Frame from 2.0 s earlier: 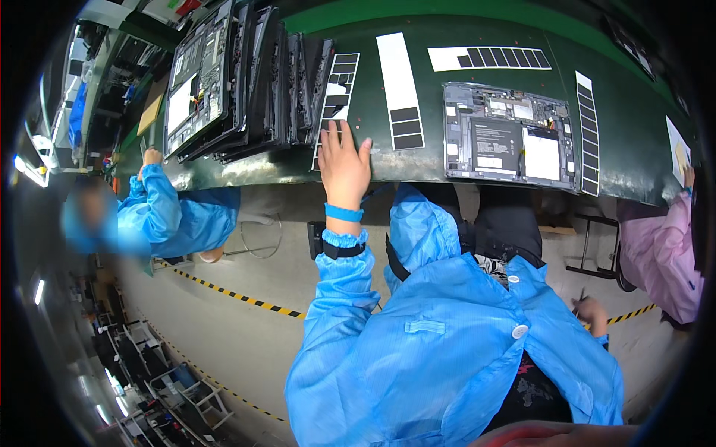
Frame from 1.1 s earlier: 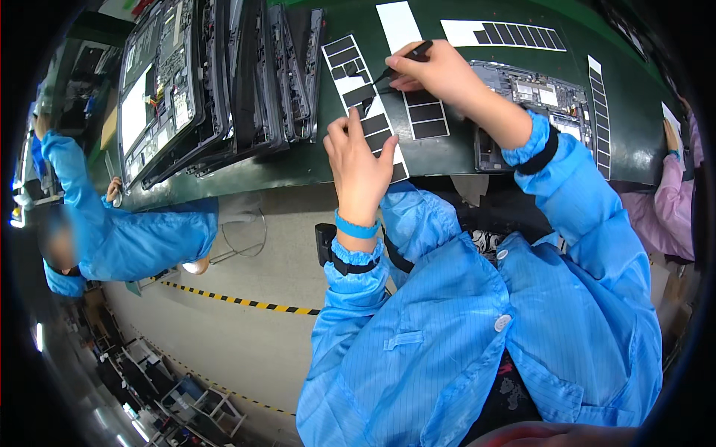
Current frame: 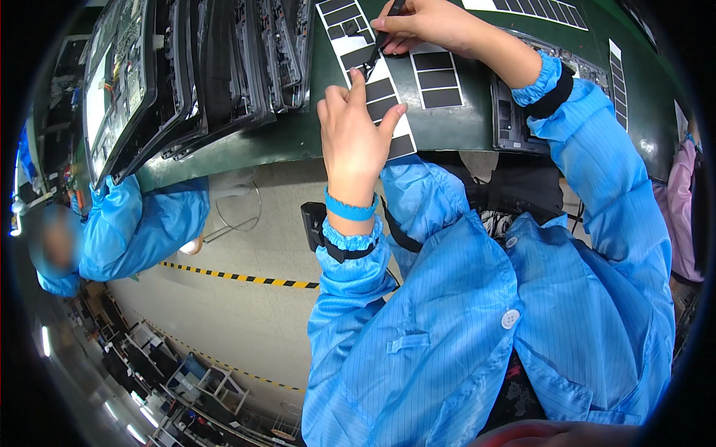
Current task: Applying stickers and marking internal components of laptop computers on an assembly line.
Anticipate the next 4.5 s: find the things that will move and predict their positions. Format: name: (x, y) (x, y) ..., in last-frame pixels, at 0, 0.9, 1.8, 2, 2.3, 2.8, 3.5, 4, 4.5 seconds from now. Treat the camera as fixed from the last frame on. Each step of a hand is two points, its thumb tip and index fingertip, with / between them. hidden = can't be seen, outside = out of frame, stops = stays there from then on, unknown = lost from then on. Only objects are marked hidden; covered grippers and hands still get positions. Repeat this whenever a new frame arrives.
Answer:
black tweezers: (383, 37) (398, 36) (409, 23) (407, 22) (425, 20) (594, 190) (590, 220) (598, 224) (628, 230)
left hand: (400, 111)/(353, 75) (401, 111)/(355, 77) (396, 108)/(350, 75) (397, 108)/(352, 73) (398, 108)/(354, 73) (538, 185)/(537, 176) (583, 226)/(585, 221) (581, 224)/(574, 221) (560, 206)/(556, 208)
right hand: (376, 22)/(376, 32) (392, 36)/(387, 41) (402, 18)/(394, 23) (399, 12)/(393, 20) (418, 14)/(403, 16) (603, 190)/(592, 177) (602, 218)/(592, 216) (610, 220)/(598, 218) (637, 225)/(628, 221)

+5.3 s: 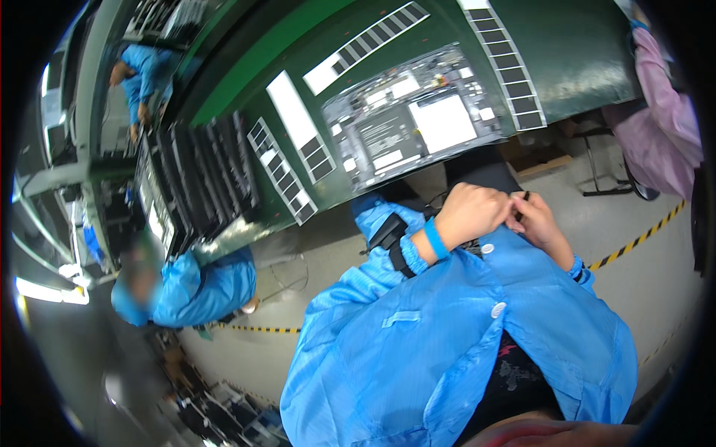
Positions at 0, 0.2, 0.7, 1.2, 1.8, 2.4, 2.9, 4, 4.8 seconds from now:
black tweezers: (521, 206) (526, 201) (554, 165) (548, 170) (540, 177) (275, 122) (283, 124) hidden hidden
white sheet of cut black stickers: (280, 172) (280, 172) (280, 172) (280, 172) (285, 170) (295, 168) (304, 166) stops
left hand: (508, 206)/(498, 210) (517, 216)/(499, 214) (465, 220)/(433, 219) (292, 196)/(302, 217) (298, 172)/(282, 161) (307, 164)/(285, 157) (314, 160)/(281, 148) (316, 157)/(275, 146) (315, 156)/(275, 146)
right hand: (513, 194)/(507, 210) (514, 197)/(514, 214) (543, 151)/(541, 151) (533, 134)/(532, 132) (526, 182)/(545, 185) (272, 136)/(283, 123) (284, 136)/(290, 127) stops

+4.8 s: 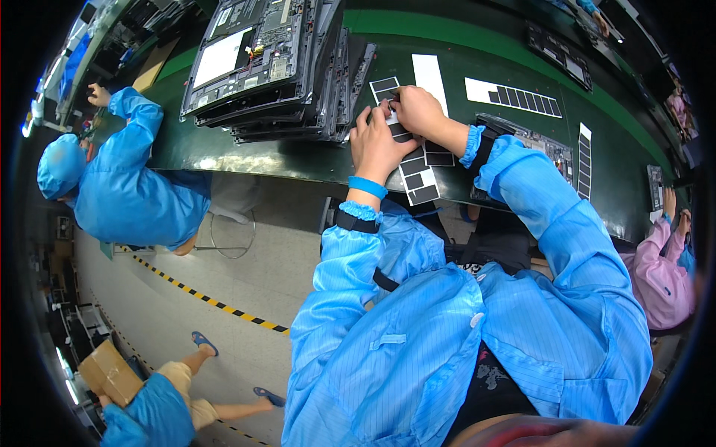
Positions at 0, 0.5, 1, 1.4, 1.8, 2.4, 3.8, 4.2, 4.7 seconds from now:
left hand: (417, 142)/(385, 103) (417, 140)/(383, 103) (416, 141)/(383, 103) (417, 140)/(383, 102) (416, 140)/(383, 103) (418, 139)/(395, 111) (417, 139)/(396, 114) (417, 140)/(392, 106) (418, 138)/(392, 107)
right hand: (393, 104)/(399, 102) (395, 100)/(400, 96) (399, 111)/(399, 101) (404, 114)/(400, 99) (402, 111)/(397, 100) (395, 102)/(398, 97) stops

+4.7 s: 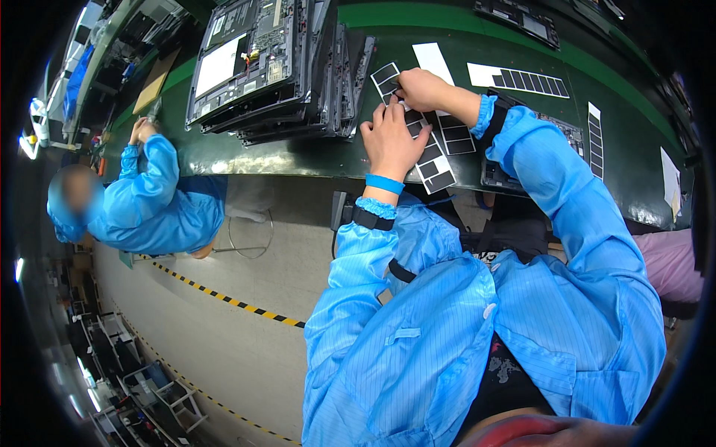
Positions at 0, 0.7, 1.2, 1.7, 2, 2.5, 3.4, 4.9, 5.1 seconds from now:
black tweezers: hidden (407, 56) (568, 103) (569, 216) (565, 241) hidden hidden (589, 125) (546, 32)
white sheet of cut black stickers: (416, 129) (413, 132) (403, 131) (380, 131) (372, 126) (379, 134) (387, 135) (415, 123) (415, 123)
open laptop chassis with battery: (533, 148) (533, 148) (533, 148) (533, 148) (533, 148) (533, 148) (533, 148) (530, 164) (521, 162)
left hand: (426, 127)/(397, 98) (425, 130)/(395, 100) (414, 130)/(396, 112) (390, 128)/(375, 112) (385, 122)/(370, 103) (387, 131)/(375, 113) (393, 135)/(380, 116) (480, 151)/(479, 147) unknown
right hand: (399, 95)/(406, 92) (399, 69)/(408, 76) (544, 119)/(534, 111) (578, 246)/(575, 246) (564, 229)/(562, 228) (543, 214)/(549, 206) (553, 217)/(554, 212) (573, 119)/(572, 125) (530, 31)/(533, 45)

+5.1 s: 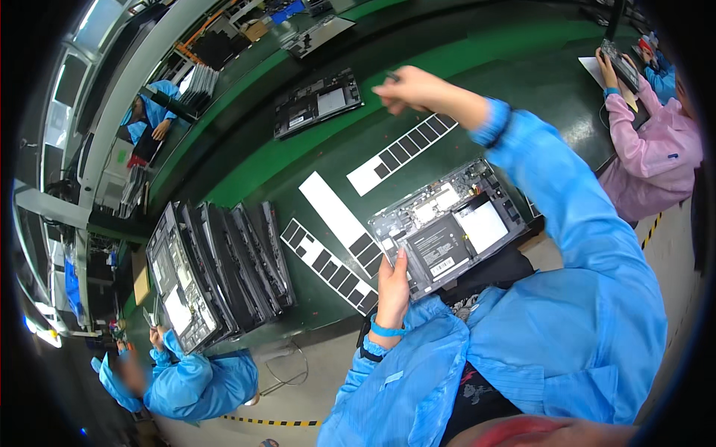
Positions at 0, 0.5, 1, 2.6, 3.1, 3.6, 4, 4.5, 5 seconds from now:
black tweezers: (393, 78) hidden hidden (520, 193) (549, 159) (550, 163) (398, 128) (397, 145) (398, 147)
open laptop chassis with battery: (440, 233) (404, 248) (446, 221) (167, 270) (163, 275) stops
open laptop chassis with battery: (318, 103) (305, 114) (346, 70) (458, 221) (445, 222) stops
right hand: (377, 93)/(391, 102) (322, 102)/(333, 99) (389, 39)/(387, 43) (505, 198)/(493, 194) (541, 138)/(538, 153) (542, 142)/(533, 162) (387, 127)/(391, 134) (384, 143)/(393, 149) (386, 144)/(393, 147)

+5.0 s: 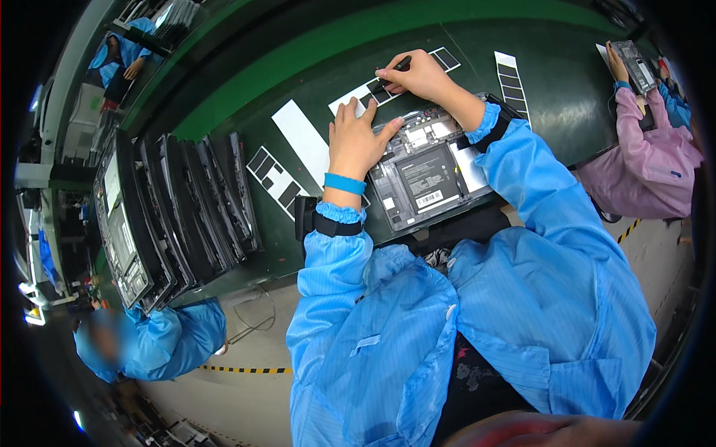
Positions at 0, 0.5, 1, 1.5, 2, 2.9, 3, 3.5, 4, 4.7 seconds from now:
black tweezers: (390, 76) (406, 60) (501, 82) (519, 101) (510, 99) (470, 98) (461, 99) stops
left hand: (397, 121)/(371, 102) (397, 116)/(375, 97) (419, 120)/(397, 74) (616, 98)/outside unknown
right hand: (378, 72)/(385, 76) (387, 59)/(388, 62) (490, 74)/(483, 77) (512, 90)/(504, 94) (497, 97)/(490, 99) (463, 91)/(461, 90) (456, 90)/(453, 89) (456, 91)/(453, 93) (456, 96)/(454, 99) (455, 98)/(454, 101)

